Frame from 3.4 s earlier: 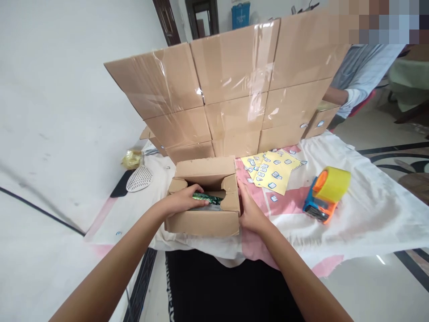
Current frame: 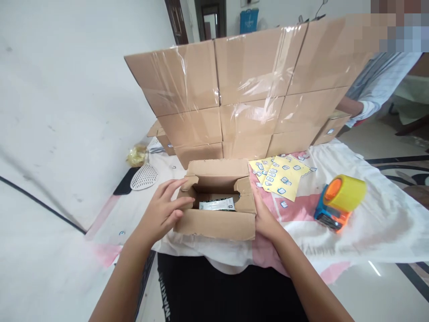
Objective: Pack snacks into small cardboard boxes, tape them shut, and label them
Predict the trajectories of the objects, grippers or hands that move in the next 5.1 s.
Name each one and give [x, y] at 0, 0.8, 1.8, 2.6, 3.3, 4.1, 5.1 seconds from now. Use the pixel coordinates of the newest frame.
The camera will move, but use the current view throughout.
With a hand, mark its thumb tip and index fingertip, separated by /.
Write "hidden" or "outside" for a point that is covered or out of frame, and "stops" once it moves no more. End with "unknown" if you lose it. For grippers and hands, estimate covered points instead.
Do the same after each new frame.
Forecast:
orange and blue tape dispenser with yellow roll: [339, 201] [339, 201] [339, 201] [305, 215] [276, 226] stops
left hand: [184, 211]/[193, 200] [167, 213]/[163, 191] [225, 206]/[229, 191] [247, 245]/[252, 241] [277, 246]/[278, 244] [279, 263]/[275, 261] [283, 266]/[273, 268]
right hand: [236, 216]/[248, 178] [244, 218]/[250, 183] [257, 214]/[261, 187] unknown

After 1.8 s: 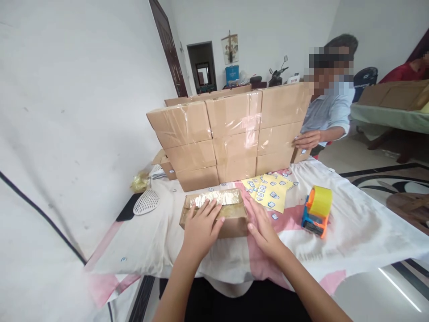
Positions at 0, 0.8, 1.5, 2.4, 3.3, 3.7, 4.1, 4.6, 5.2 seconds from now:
orange and blue tape dispenser with yellow roll: [316, 211] [291, 224] [268, 236] [265, 234] [265, 234] [266, 234] [265, 233] [265, 233] [268, 236]
left hand: [221, 218]/[224, 206] [240, 248]/[245, 246] [269, 253]/[271, 252] [270, 264]/[268, 267] [273, 268]/[268, 275] [275, 270]/[271, 275] [277, 278]/[274, 284] [277, 294]/[273, 300] [276, 300]/[271, 303]

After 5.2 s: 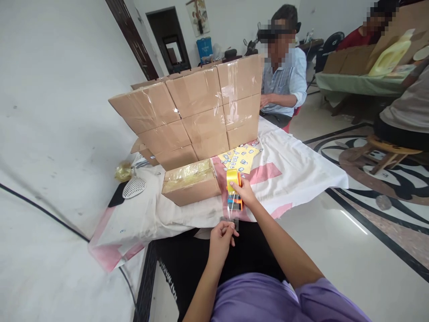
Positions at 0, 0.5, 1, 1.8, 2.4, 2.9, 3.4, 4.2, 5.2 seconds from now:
orange and blue tape dispenser with yellow roll: [235, 190] [235, 190] [236, 191] [249, 219] [267, 218] [266, 216] [263, 218] [254, 217] [242, 191]
right hand: [231, 181]/[231, 183] [233, 182]/[231, 184] [234, 183]/[232, 184] [259, 199]/[250, 213] [285, 199]/[268, 205] [281, 197]/[267, 195] [277, 199]/[265, 200] [263, 198]/[255, 199] [254, 181]/[241, 187]

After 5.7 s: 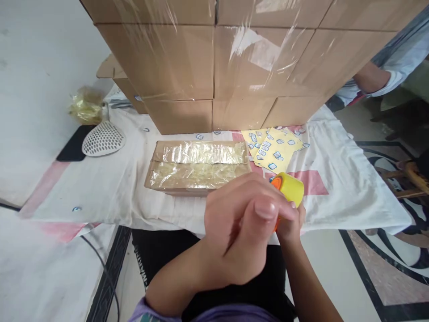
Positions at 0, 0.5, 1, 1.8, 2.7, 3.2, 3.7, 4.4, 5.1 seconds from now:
orange and blue tape dispenser with yellow roll: [288, 194] [287, 197] [286, 198] [280, 201] [277, 205] [278, 209] [287, 213] [290, 212] [292, 220]
left hand: [273, 202]/[308, 220] [259, 183]/[291, 200] [255, 182]/[286, 198] [252, 174]/[278, 191] [247, 202]/[268, 216] [264, 230]/[257, 216] [261, 237]/[257, 229] [279, 225]/[275, 222] [282, 246]/[281, 239]
right hand: [286, 198]/[279, 193] [285, 197]/[280, 191] [289, 198]/[282, 191] [289, 198]/[279, 191] [286, 199]/[272, 194] [289, 200]/[275, 196] [311, 205]/[292, 195] [311, 203]/[288, 194] [316, 211]/[291, 198]

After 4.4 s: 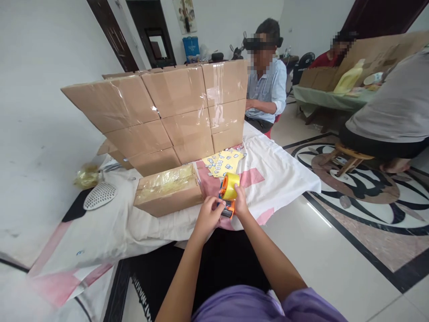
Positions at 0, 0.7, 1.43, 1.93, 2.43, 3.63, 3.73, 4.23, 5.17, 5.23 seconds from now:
orange and blue tape dispenser with yellow roll: [229, 194] [226, 196] [233, 194] [230, 194] [227, 195] [286, 276] [275, 252] [251, 173] stops
strip of clear tape: hidden hidden hidden hidden hidden hidden [68, 308] [92, 274] [138, 246] [141, 239]
left hand: [223, 204]/[224, 205] [224, 214]/[225, 212] [226, 226]/[219, 206] [224, 217]/[220, 224] [214, 230]/[212, 241] [105, 272]/[111, 267] [70, 289]/[76, 285] [102, 259]/[109, 257] [149, 219]/[155, 229] [152, 219]/[158, 228]
right hand: [234, 183]/[227, 185] [233, 186]/[226, 185] [239, 186]/[234, 182] [239, 185]/[232, 185] [238, 182]/[227, 187] [308, 231]/[286, 245] [315, 226]/[278, 231] [247, 161]/[248, 163] [139, 248]/[130, 256] [140, 243]/[131, 250]

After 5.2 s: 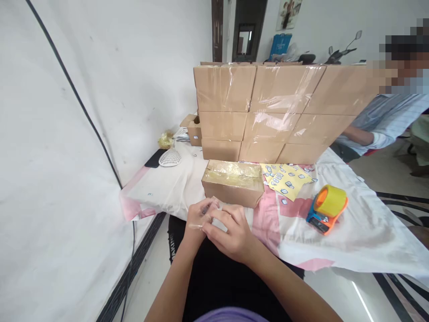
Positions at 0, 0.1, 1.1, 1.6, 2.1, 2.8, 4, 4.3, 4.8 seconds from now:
strip of clear tape: [206, 222] [211, 218] [244, 193] [226, 206] [222, 209] [231, 196] [232, 174] stops
left hand: [218, 203]/[217, 213] [220, 204]/[220, 214] [234, 204]/[238, 213] [222, 195]/[226, 204] [224, 199]/[222, 211] [206, 194]/[211, 200] [228, 182]/[230, 192] stops
right hand: [210, 226]/[204, 229] [214, 222]/[208, 225] [253, 177]/[253, 178] [231, 190]/[231, 194] [224, 199]/[223, 202] [263, 181]/[263, 182] [237, 161]/[236, 163] [237, 162]/[237, 165] [240, 165]/[238, 166]

